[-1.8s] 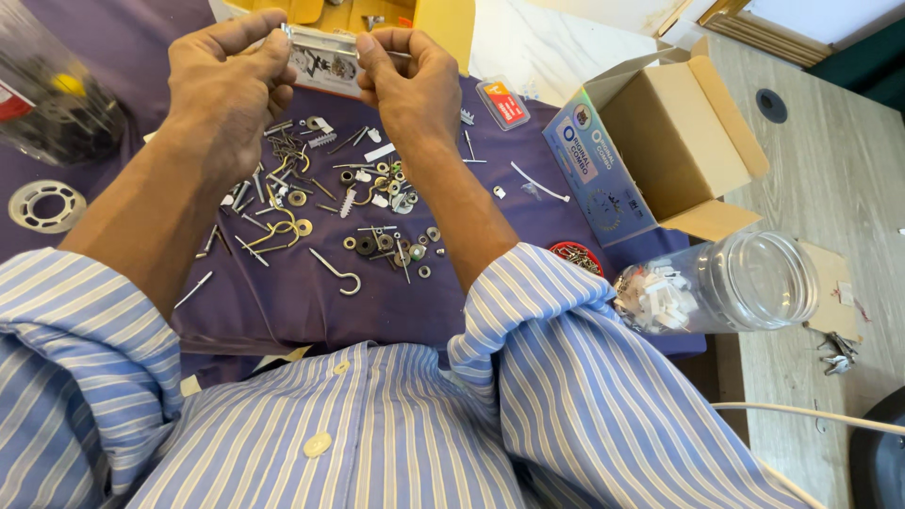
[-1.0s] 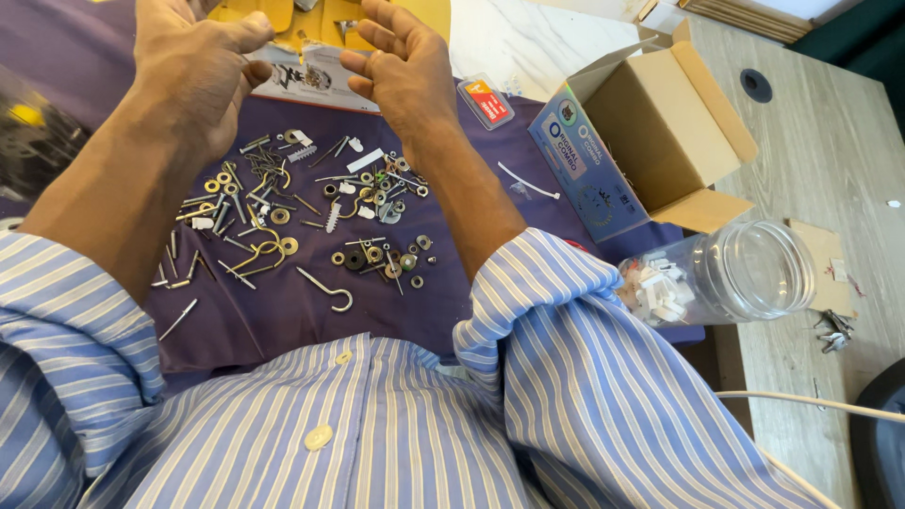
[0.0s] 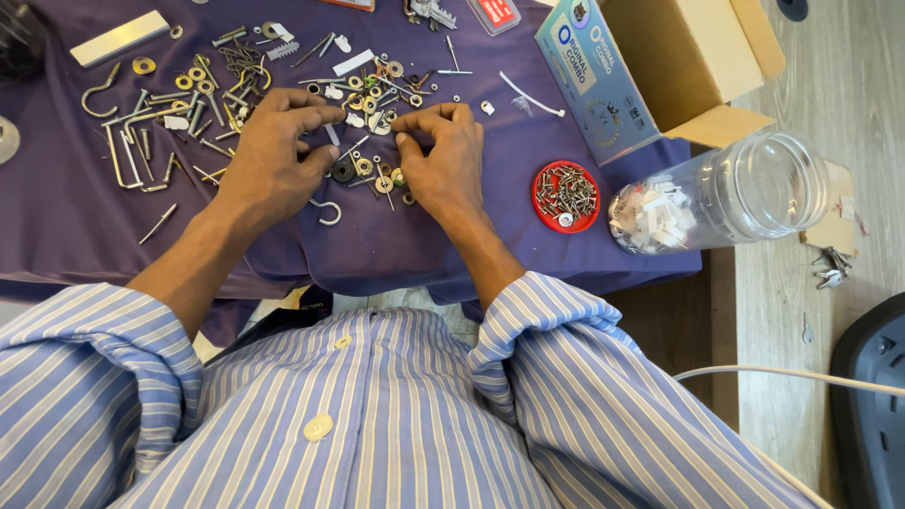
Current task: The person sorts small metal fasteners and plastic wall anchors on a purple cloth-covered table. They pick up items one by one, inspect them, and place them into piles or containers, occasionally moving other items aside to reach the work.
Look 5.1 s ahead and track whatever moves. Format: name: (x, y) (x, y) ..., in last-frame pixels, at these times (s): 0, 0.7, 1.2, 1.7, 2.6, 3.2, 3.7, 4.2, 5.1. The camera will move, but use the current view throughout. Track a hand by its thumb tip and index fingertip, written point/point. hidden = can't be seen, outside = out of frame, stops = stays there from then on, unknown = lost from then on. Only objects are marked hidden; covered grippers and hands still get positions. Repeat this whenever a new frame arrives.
large pale silver washer: (379, 124) (380, 122) (342, 81) (296, 32) hidden hidden hidden hidden hidden
left hand: (337, 154)/(344, 114) (340, 164)/(346, 114) (339, 164)/(346, 115) (340, 156)/(351, 112) (347, 142)/(345, 106) outside outside outside (408, 129)/(390, 66)
right hand: (402, 140)/(398, 124) (375, 137)/(386, 112) (366, 139)/(389, 117) (378, 140)/(393, 113) (377, 131)/(391, 127) outside outside outside (453, 120)/(462, 99)

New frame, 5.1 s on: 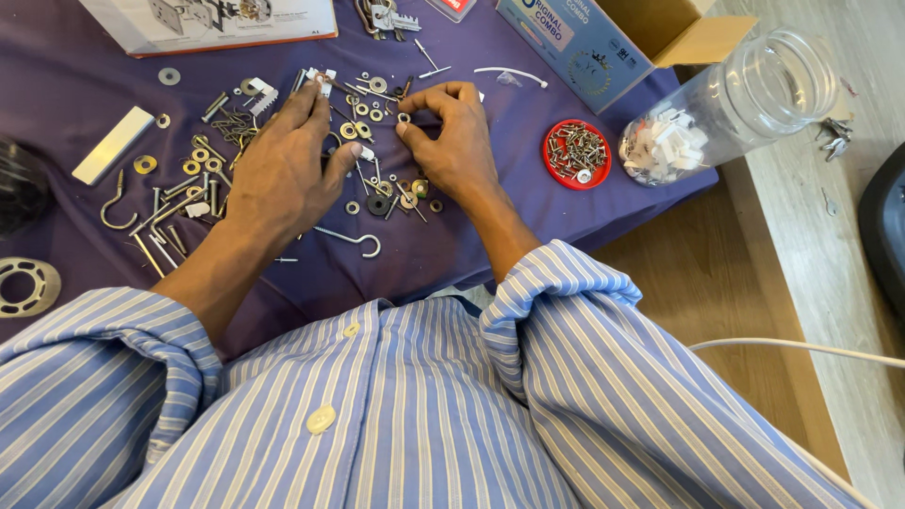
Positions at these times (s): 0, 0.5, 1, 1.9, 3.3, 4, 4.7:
small steel ring washer: (404, 119) (370, 98) (352, 102) (318, 80) hidden hidden hidden
left hand: (356, 151)/(320, 93) (320, 155)/(332, 120) (316, 159)/(318, 128) (317, 137)/(299, 88) (136, 154)/(122, 108) (178, 230)/(146, 201) (189, 234)/(161, 201)
right hand: (401, 128)/(404, 104) (371, 100)/(375, 86) (348, 109)/(360, 92) (321, 86)/(326, 77) (254, 104)/(236, 89) (226, 200)/(214, 176) (239, 190)/(240, 173)

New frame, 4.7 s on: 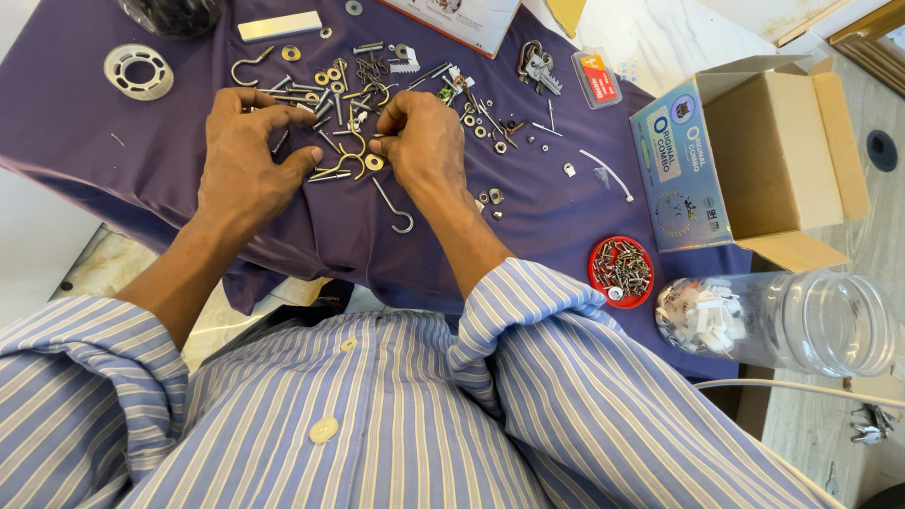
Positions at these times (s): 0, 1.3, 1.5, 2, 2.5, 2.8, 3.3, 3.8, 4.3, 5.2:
thick brass washer: (400, 51) (400, 51) (400, 51) (400, 51) (405, 58) (402, 67) (408, 67) (405, 34) (443, 54) outside
left hand: (318, 160)/(313, 120) (440, 55)/outside (447, 52)/outside (348, 43)/outside (373, 114)/(387, 82) (374, 116)/(388, 86) (379, 106)/(387, 68) (403, 28)/(409, 13) (441, 55)/(446, 55) outside
right hand: (376, 144)/(386, 131) outside outside (452, 44)/(439, 5) (408, 70)/(415, 39) (409, 71)/(410, 53) (416, 73)/(423, 60) (430, 41)/(424, 28) (464, 48)/(451, 37) outside

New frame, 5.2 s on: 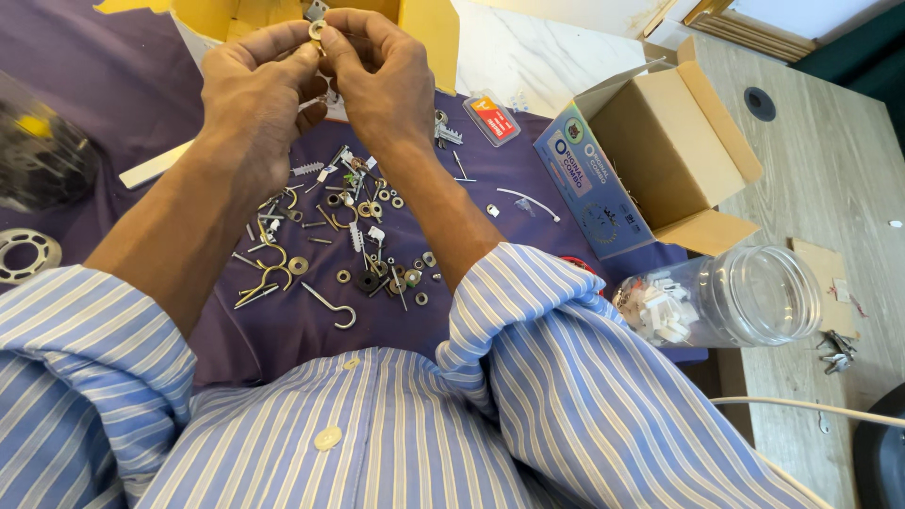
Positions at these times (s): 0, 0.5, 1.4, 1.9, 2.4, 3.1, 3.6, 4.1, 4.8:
flat grey washer: (227, 144) (227, 144) (227, 144) (240, 161) hidden hidden (295, 154) (330, 109) hidden
left hand: (312, 47)/(320, 32) (328, 35)/(331, 3) (183, 193)/(184, 161) (168, 219)/(187, 191) (207, 218)/(218, 191) (238, 206)/(235, 183) (281, 162)/(293, 166) (315, 106)/(324, 122) (286, 169)/(293, 151)
right hand: (326, 29)/(325, 18) (320, 18)/(316, 7) (308, 163)/(304, 152) (255, 186)/(248, 157) (251, 192)/(258, 168) (281, 179)/(288, 169) (309, 154)/(303, 159) (341, 115)/(341, 114) (377, 179)/(377, 164)

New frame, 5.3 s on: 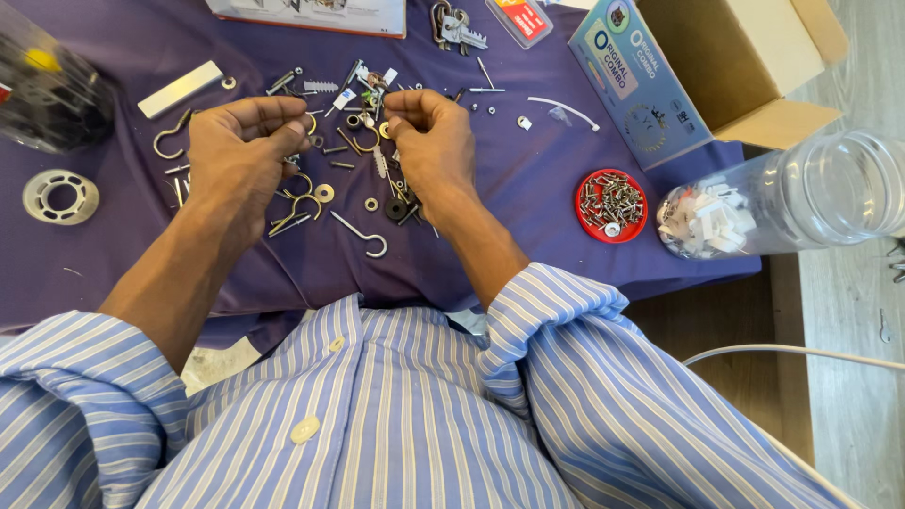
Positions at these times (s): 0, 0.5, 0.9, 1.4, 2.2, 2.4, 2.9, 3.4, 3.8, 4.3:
brass screw hook: (361, 143) (361, 143) (361, 143) (352, 135) (353, 125) stops
small metal nut: hidden hidden hidden hidden (374, 178) (374, 178) (375, 171) (366, 97) outside hidden
left hand: (301, 126)/(304, 109) (312, 158)/(312, 133) (323, 170)/(324, 148) (352, 138)/(349, 119) (346, 173)/(337, 127) (353, 178)/(354, 141) (371, 179)/(367, 163) (357, 96)/(366, 101) outside (348, 23)/outside
right hand: (392, 118)/(385, 104) (414, 132)/(407, 109) (389, 131)/(390, 107) (382, 136)/(379, 131) (387, 161)/(382, 145) (382, 184)/(379, 152) (381, 177)/(375, 153) (368, 102)/(372, 97) outside (392, 24)/outside

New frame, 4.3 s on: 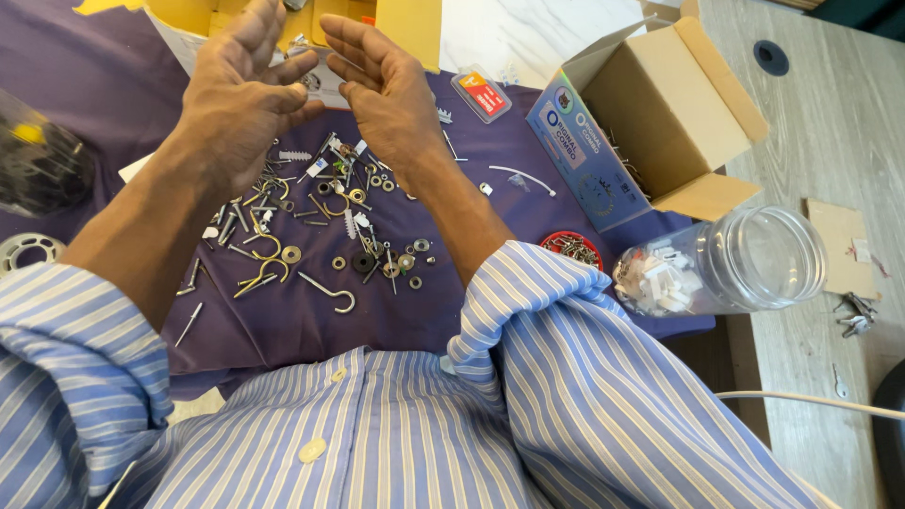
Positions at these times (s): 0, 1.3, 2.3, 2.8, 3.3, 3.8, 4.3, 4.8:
black rubber washer: (362, 262) (335, 244) (315, 220) (281, 124) hidden hidden hidden hidden
dark round spacer nut: (324, 188) (324, 188) (324, 188) (324, 188) (324, 188) (324, 188) (300, 172) (333, 194)
left hand: (300, 98)/outside (336, 264)/(327, 234) (313, 233)/(321, 227) (274, 138)/(281, 130) (307, 98)/(302, 47) (279, 123)/(267, 49) (300, 177)/(297, 157) (324, 181)/(339, 197)
right hand: (350, 94)/(328, 21) (351, 259)/(351, 223) (322, 230)/(312, 209) (291, 145)/(289, 115) (313, 36)/(325, 61) (368, 88)/(355, 63) (351, 177)/(344, 162) (339, 210)/(336, 172)

